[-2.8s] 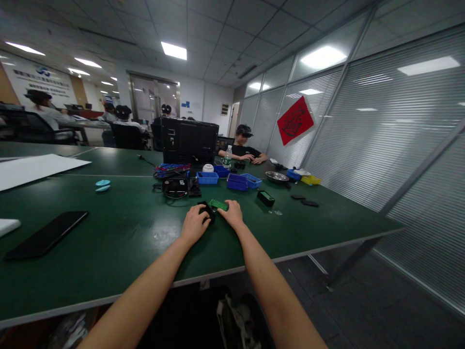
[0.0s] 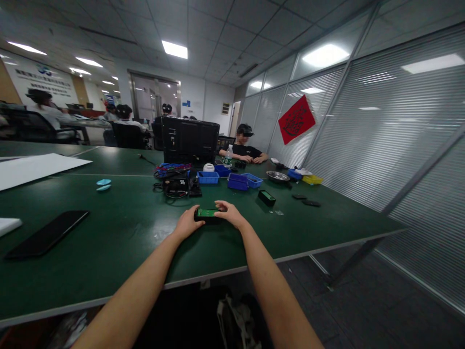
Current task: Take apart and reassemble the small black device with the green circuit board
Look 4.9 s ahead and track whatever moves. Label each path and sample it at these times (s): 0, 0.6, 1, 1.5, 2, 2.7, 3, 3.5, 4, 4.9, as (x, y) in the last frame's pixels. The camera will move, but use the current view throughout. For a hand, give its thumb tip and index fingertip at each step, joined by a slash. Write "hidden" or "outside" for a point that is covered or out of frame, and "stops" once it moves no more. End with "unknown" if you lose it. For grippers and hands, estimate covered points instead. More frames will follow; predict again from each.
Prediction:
black plastic device casing: (208, 217) (226, 205) (227, 203) (227, 204) (224, 205) (217, 205) (207, 207) (207, 208) (198, 208) (130, 207)
green circuit board with small display: (208, 212) (227, 201) (229, 200) (227, 201) (225, 202) hidden hidden hidden hidden hidden
left hand: (203, 222)/(199, 206) (201, 220)/(197, 204) (201, 220)/(198, 205) (201, 220)/(198, 206) (201, 220)/(199, 207) (201, 219)/(199, 207) (200, 218)/(201, 210) (206, 217)/(198, 203) (203, 217)/(194, 202) (136, 215)/(120, 205)
right hand: (215, 214)/(215, 203) (226, 205)/(233, 203) (227, 207)/(234, 205) (226, 207)/(233, 205) (229, 203)/(234, 207) (219, 212)/(222, 204) (206, 215)/(209, 206) (215, 209)/(210, 204) (209, 216)/(199, 208) (218, 209)/(214, 205)

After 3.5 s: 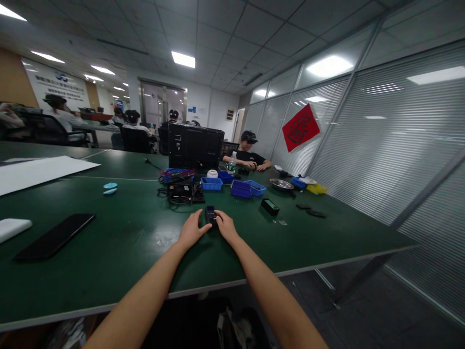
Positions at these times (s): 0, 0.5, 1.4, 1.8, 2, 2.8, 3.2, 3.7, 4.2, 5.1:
black plastic device casing: (211, 215) (201, 215) (135, 212) (115, 211) (116, 211) (121, 211) (151, 212) (202, 217) (208, 214) (234, 209)
left hand: (209, 225)/(202, 211) (206, 225)/(197, 209) (140, 220)/(125, 210) (128, 214)/(100, 212) (124, 216)/(103, 215) (127, 214)/(114, 212) (153, 219)/(145, 212) (204, 227)/(200, 212) (197, 225)/(196, 212) (196, 224)/(194, 211)
right hand: (219, 217)/(213, 211) (212, 224)/(203, 216) (221, 217)/(218, 213) (222, 217)/(218, 213) (222, 217)/(218, 213) (227, 214)/(223, 211) (228, 213)/(223, 210) (226, 214)/(221, 212) (209, 221)/(215, 214) (232, 213)/(239, 211)

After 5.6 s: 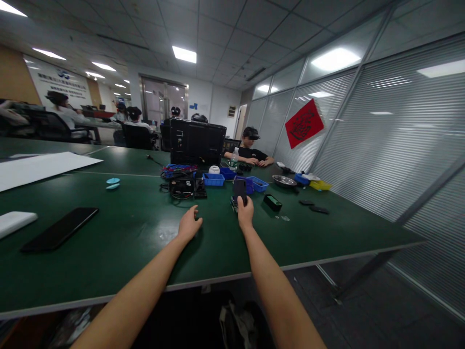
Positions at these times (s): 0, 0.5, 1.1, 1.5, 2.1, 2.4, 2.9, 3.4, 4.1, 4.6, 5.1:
black plastic device casing: (240, 193) (213, 212) (210, 217) stops
right hand: (239, 198)/(242, 197) (222, 208)/(219, 216) (234, 203)/(232, 208) (243, 202)/(243, 208) (236, 205)/(240, 210) (235, 206)/(239, 208) (232, 208)/(238, 203) (233, 207)/(238, 205) (229, 208)/(234, 205) (232, 210)/(234, 204) (232, 212)/(234, 205)

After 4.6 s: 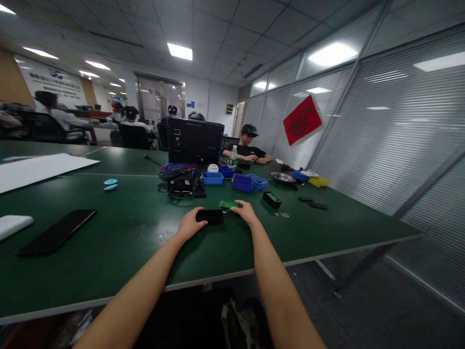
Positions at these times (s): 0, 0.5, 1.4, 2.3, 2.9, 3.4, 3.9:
green circuit board with small display: (228, 206) (229, 205) (213, 205) (211, 210) stops
right hand: (231, 208)/(234, 201) (232, 210)/(234, 203) (221, 212)/(219, 203) (218, 215)/(217, 208) (217, 217)/(215, 210) (221, 207)/(224, 198) (241, 184)/(240, 184)

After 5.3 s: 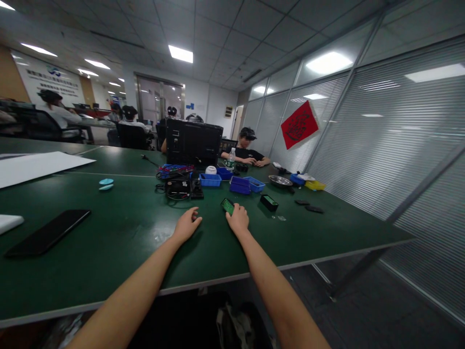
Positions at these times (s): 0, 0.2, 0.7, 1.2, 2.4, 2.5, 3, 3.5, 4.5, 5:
black plastic device casing: (228, 207) (227, 208) (228, 208) (230, 207) (224, 208) (224, 208) (222, 208) (207, 212) (159, 207) (100, 207)
left hand: (200, 219)/(198, 208) (200, 219)/(198, 209) (200, 219)/(199, 209) (200, 219)/(199, 209) (200, 220)/(199, 209) (200, 220)/(199, 209) (200, 220)/(199, 209) (203, 216)/(198, 205) (160, 213)/(151, 203) (109, 210)/(82, 207)
right hand: (228, 213)/(235, 206) (227, 213)/(233, 206) (228, 212)/(234, 204) (231, 212)/(234, 203) (221, 214)/(230, 207) (221, 214)/(229, 210) (217, 214)/(225, 211) (216, 209)/(212, 209) (224, 207)/(221, 209) (223, 209)/(220, 209)

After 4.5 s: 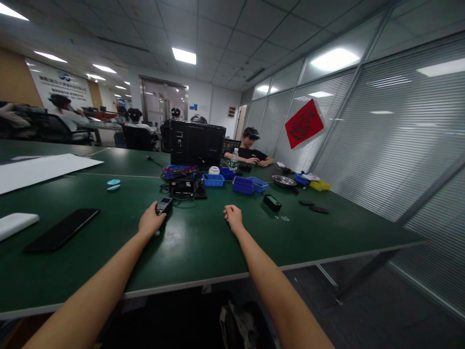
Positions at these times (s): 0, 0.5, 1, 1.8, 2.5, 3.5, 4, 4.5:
black plastic device casing: (164, 207) (109, 206) (109, 205) (140, 206) (142, 205) (206, 215) (211, 213) (224, 207)
left hand: (165, 212)/(156, 202) (117, 209)/(92, 206) (116, 209)/(98, 209) (143, 211)/(133, 206) (145, 210)/(135, 205) (211, 225)/(203, 213) (206, 227)/(211, 212) (205, 227)/(208, 212)
right hand: (227, 207)/(224, 209) (226, 208)/(223, 209) (225, 209)/(223, 209) (225, 210)/(222, 210) (223, 210)/(220, 211) (222, 210)/(219, 212) (208, 218)/(215, 205) (223, 213)/(230, 204)

